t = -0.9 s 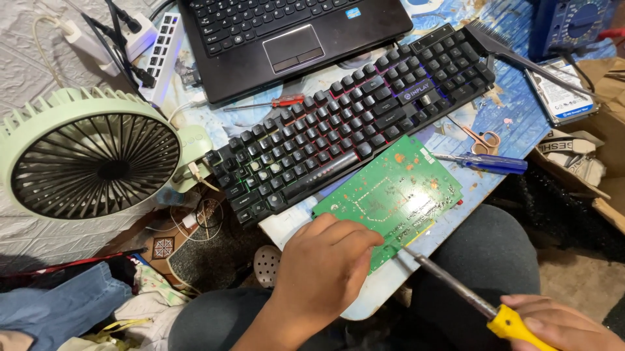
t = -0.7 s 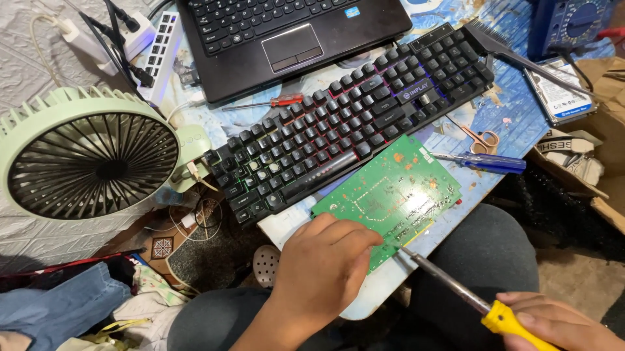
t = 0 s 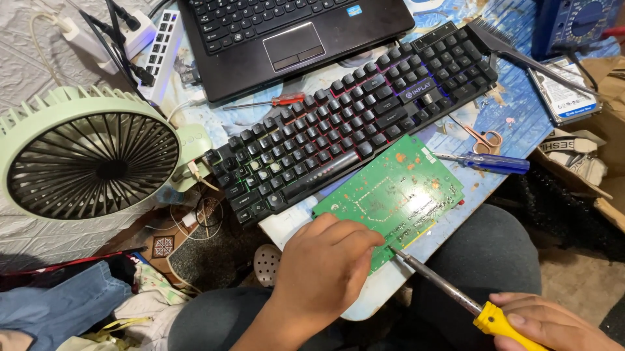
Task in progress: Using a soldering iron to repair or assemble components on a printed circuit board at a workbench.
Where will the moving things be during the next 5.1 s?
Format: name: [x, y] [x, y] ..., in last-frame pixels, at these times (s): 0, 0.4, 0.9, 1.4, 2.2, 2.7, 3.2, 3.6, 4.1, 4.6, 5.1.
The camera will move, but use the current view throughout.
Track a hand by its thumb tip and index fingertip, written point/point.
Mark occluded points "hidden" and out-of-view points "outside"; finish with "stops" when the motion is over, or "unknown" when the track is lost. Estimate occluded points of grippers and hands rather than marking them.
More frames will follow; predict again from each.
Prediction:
yellow-handled soldering iron: [480, 313] [477, 313] [476, 315] [477, 316] [474, 314] [475, 312] [475, 312] [475, 311] [477, 337] [384, 350] [492, 335]
small coil of solder wire: hidden hidden hidden hidden hidden hidden hidden hidden hidden [192, 267] [238, 277]
left hand: [364, 251]/[380, 242] [365, 252]/[380, 243] [365, 252]/[380, 243] [364, 253]/[380, 243] [364, 253]/[382, 246] [363, 253]/[385, 247] [362, 247]/[377, 239] [358, 243]/[373, 234] [320, 227]/[336, 221] [221, 222]/[230, 224] [263, 240]/[269, 241]
right hand: [497, 344]/[507, 309] [491, 344]/[503, 309] [487, 348]/[499, 318] [488, 350]/[499, 321] [483, 350]/[493, 321] [490, 347]/[501, 321] [491, 346]/[500, 318] [492, 343]/[500, 314] outside/[501, 346] outside [510, 329]/[475, 321]

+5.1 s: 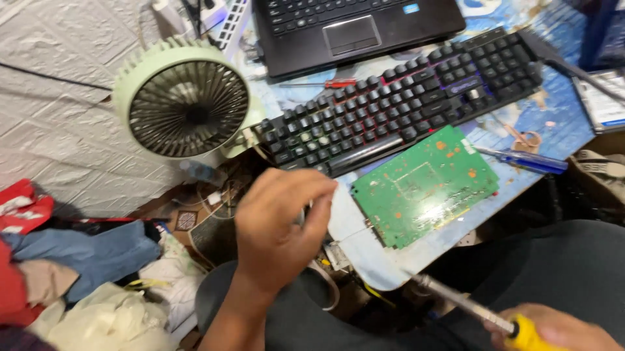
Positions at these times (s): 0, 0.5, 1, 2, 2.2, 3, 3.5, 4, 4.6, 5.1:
yellow-handled soldering iron: [511, 329] [536, 296] [525, 288] [503, 292] [502, 293] [502, 294] [501, 295] [501, 295] [506, 296] [503, 292]
left hand: [325, 187]/[332, 186] [386, 213]/[402, 213] [401, 223]/[419, 216] [406, 219]/[429, 196] stops
right hand: [530, 323]/[493, 315] [597, 315]/[566, 288] [555, 311]/[549, 288] [522, 326]/[521, 291] [522, 327]/[521, 291] [522, 331]/[523, 292] [516, 328]/[519, 292] [516, 325]/[518, 288] [523, 330]/[526, 293] [519, 327]/[523, 292]

